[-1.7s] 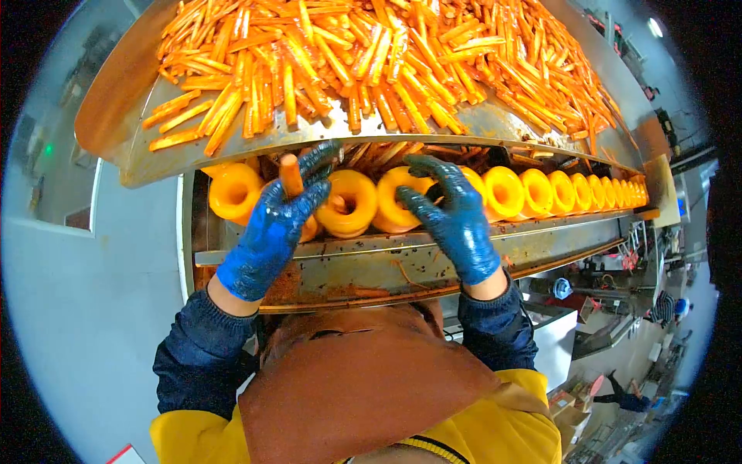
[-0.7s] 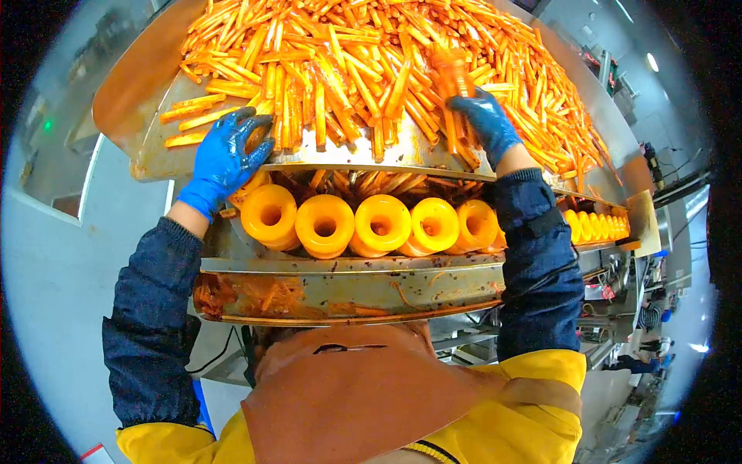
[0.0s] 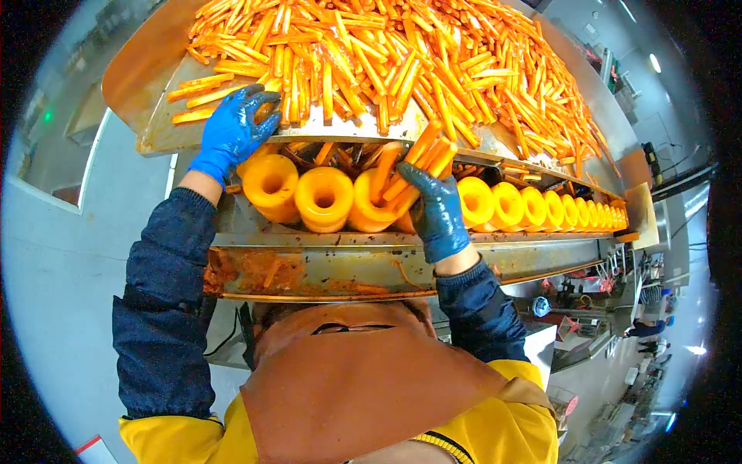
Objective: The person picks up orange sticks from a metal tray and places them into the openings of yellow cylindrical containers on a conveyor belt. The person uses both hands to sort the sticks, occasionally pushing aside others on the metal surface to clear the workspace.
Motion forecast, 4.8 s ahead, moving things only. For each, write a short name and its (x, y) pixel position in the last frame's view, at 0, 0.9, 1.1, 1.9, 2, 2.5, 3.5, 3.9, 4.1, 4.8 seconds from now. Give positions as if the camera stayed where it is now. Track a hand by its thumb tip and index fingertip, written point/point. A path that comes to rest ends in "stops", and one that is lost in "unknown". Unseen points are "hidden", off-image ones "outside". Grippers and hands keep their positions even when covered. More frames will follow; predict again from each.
bunch of orange sticks: (417, 168) (383, 176) (383, 180) (349, 180) (347, 185) (418, 175) hidden hidden hidden hidden
bunch of orange sticks: hidden hidden hidden hidden hidden hidden (489, 102) (414, 171) (409, 166) (455, 190)
right hand: (408, 166)/(411, 147) (369, 171)/(369, 137) (375, 172)/(383, 129) (347, 173)/(353, 149) (347, 180)/(350, 159) (421, 155)/(423, 133) (475, 106)/(466, 101) (393, 169)/(386, 154) (384, 166)/(379, 153) (440, 190)/(437, 182)

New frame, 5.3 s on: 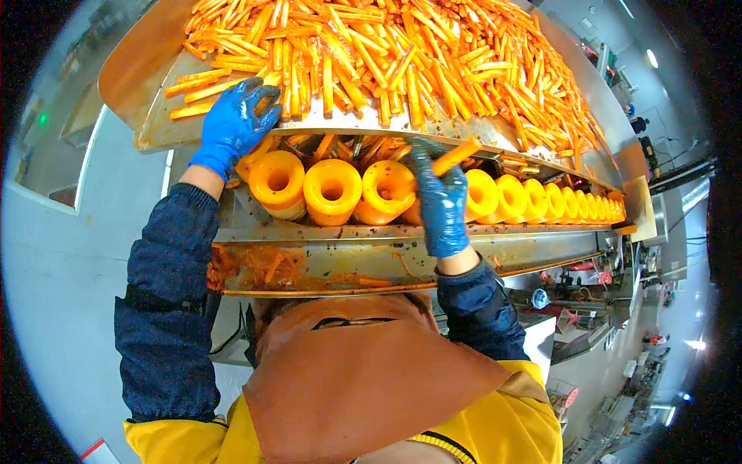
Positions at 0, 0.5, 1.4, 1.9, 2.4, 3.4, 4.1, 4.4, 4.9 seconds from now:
bunch of orange sticks: hidden hidden hidden (509, 151) (430, 154) (403, 156) (321, 175) (341, 169) (369, 181)
bunch of orange sticks: hidden hidden (310, 69) (296, 76) (314, 129) (305, 214) (300, 161) (250, 153) (229, 141)
right hand: (406, 156)/(407, 147) (413, 83)/(426, 81) (425, 99)/(431, 94) (504, 144)/(497, 132) (434, 151)/(439, 138) (405, 135)/(397, 130) (305, 180)/(311, 147) (327, 181)/(337, 162) (363, 184)/(366, 166)

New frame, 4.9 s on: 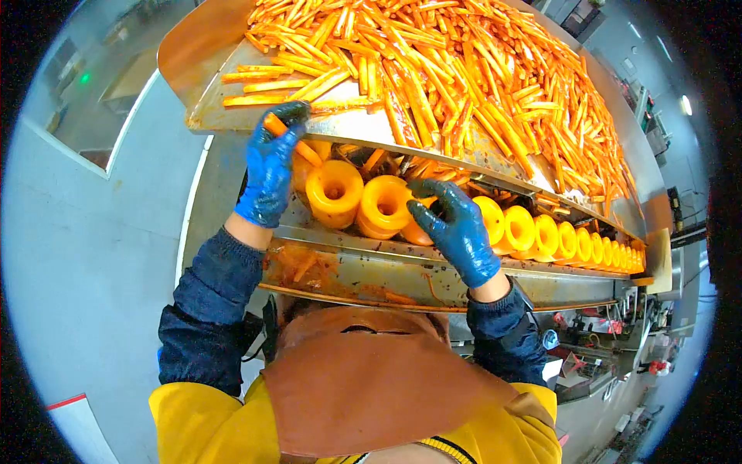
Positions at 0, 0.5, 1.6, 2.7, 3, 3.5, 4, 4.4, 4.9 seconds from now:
bunch of orange sticks: hidden hidden (456, 142) (415, 182) (370, 167) (386, 155) (334, 148) (329, 168) hidden
left hand: (297, 125)/(294, 104) (340, 155)/(336, 126) (318, 105)/(315, 96) (317, 103)/(311, 97) (317, 103)/(311, 97) (317, 104)/(311, 97) (313, 97)/(313, 85) (310, 93)/(310, 81) (219, 141)/(225, 123)
right hand: (416, 205)/(421, 188) (462, 110)/(476, 116) (447, 132)/(447, 116) (409, 169)/(405, 153) (369, 165)/(370, 135) (363, 140)/(373, 109) (306, 144)/(310, 147) (321, 173)/(333, 159) (448, 124)/(450, 111)

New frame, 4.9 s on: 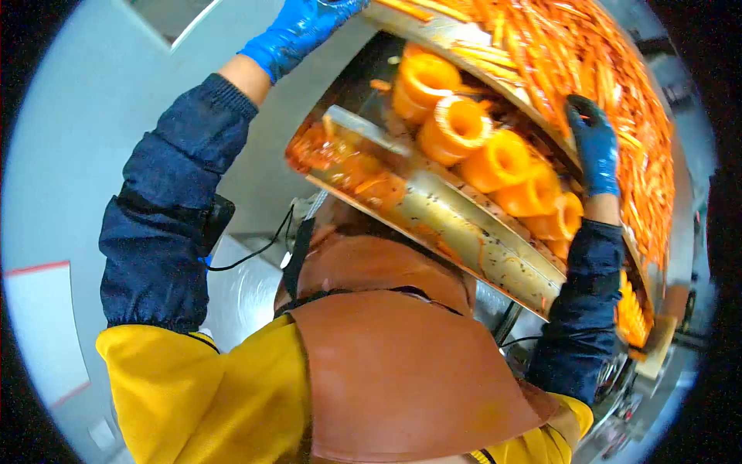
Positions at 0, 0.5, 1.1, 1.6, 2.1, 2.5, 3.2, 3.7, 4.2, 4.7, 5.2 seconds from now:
bunch of orange sticks: hidden hidden (544, 79) (544, 84) (584, 75) (570, 202) (579, 167) (623, 212) (563, 154) (530, 143) (556, 135)
bunch of orange sticks: (487, 63) (487, 63) (487, 63) (487, 63) (500, 62) (479, 7) (526, 131) (480, 73) (465, 81) (446, 77) hidden
left hand: (362, 4)/outside (194, 159)/(198, 150) (429, 5)/outside (449, 18)/(452, 7) (498, 71)/(487, 53) (494, 12)/(481, 4) (528, 159)/(531, 137) (503, 95)/(503, 86) (491, 93)/(492, 80) (461, 95)/(466, 83) (455, 44)/(453, 23)
right hand: (568, 104)/(570, 96) (545, 99)/(557, 72) (551, 103)/(557, 75) (555, 101)/(557, 89) (580, 94)/(588, 88) (574, 196)/(578, 194) (566, 172)/(572, 173) (607, 196)/(612, 203) (550, 152)/(563, 158) (523, 137)/(532, 134) (558, 111)/(552, 114)

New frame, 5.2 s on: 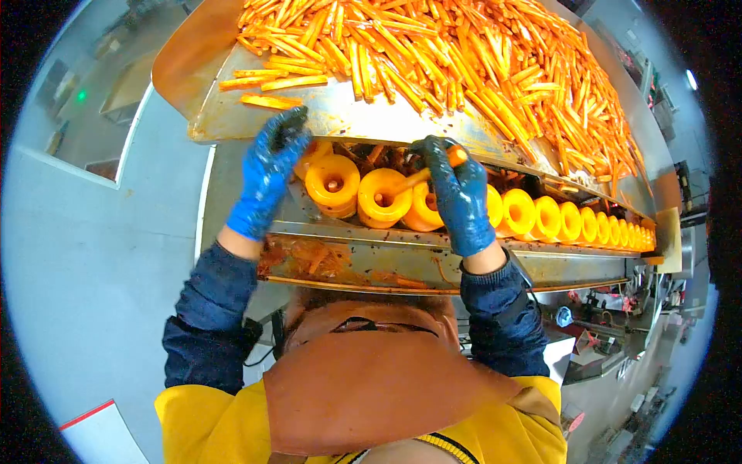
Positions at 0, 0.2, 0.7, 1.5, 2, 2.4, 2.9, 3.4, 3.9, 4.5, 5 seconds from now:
bunch of orange sticks: (429, 172) (367, 148) hidden hidden hidden hidden hidden hidden hidden hidden hidden
short orange stick: (271, 102) (274, 103) (296, 76) hidden hidden hidden hidden hidden hidden hidden hidden
bunch of orange sticks: hidden hidden (519, 115) (491, 139) (377, 161) (369, 143) hidden hidden hidden hidden hidden
bunch of orange sticks: hidden hidden hidden (410, 134) (410, 134) (410, 134) (401, 120) (373, 141) (351, 159) hidden hidden
bunch of orange sticks: hidden hidden hidden hidden hidden hidden hidden hidden hidden (414, 69) (456, 100)
left hand: (308, 136)/(301, 110) (270, 107)/(272, 65) (357, 85)/(351, 52) (315, 115)/(316, 100) stops
right hand: (420, 149)/(419, 150) (358, 139)/(360, 137) (502, 108)/(515, 108) (476, 121)/(475, 123) (363, 168)/(366, 163) (343, 144)/(342, 138) (391, 140)/(411, 117) (352, 143)/(350, 122) (331, 167)/(339, 160) (408, 79)/(423, 72) (443, 91)/(466, 92)

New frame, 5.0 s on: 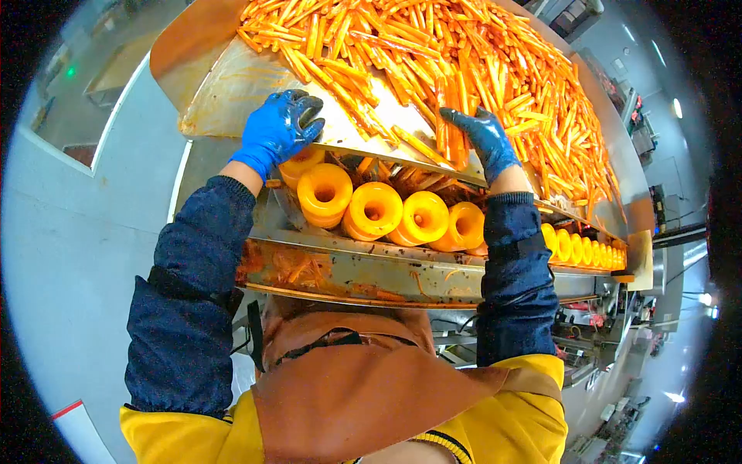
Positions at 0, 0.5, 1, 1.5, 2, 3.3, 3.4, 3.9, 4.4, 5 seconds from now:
bunch of orange sticks: (453, 122) (509, 142) (452, 192) (416, 185) (378, 174) hidden hidden hidden hidden hidden
bunch of orange sticks: hidden hidden hidden hidden hidden (426, 118) (431, 117) (506, 151) (493, 196) (453, 190)
bunch of orange sticks: hidden hidden hidden hidden hidden (371, 101) (387, 104) (362, 50) (312, 126) (290, 170)
left hand: (316, 121)/(316, 102) (318, 122)/(316, 104) (318, 121)/(317, 103) (316, 120)/(314, 103) (318, 120)/(316, 103) (354, 105)/(382, 67) (366, 111)/(389, 76) (374, 60)/(366, 49) (314, 123)/(320, 108) (293, 172)/(294, 153)
right hand: (443, 112)/(463, 114) (494, 136)/(491, 134) (432, 182)/(434, 182) (395, 177)/(394, 163) (365, 184)/(378, 187) (430, 142)/(441, 125) (439, 140)/(448, 123) (491, 140)/(483, 129) (475, 187)/(476, 167) (428, 198)/(428, 187)

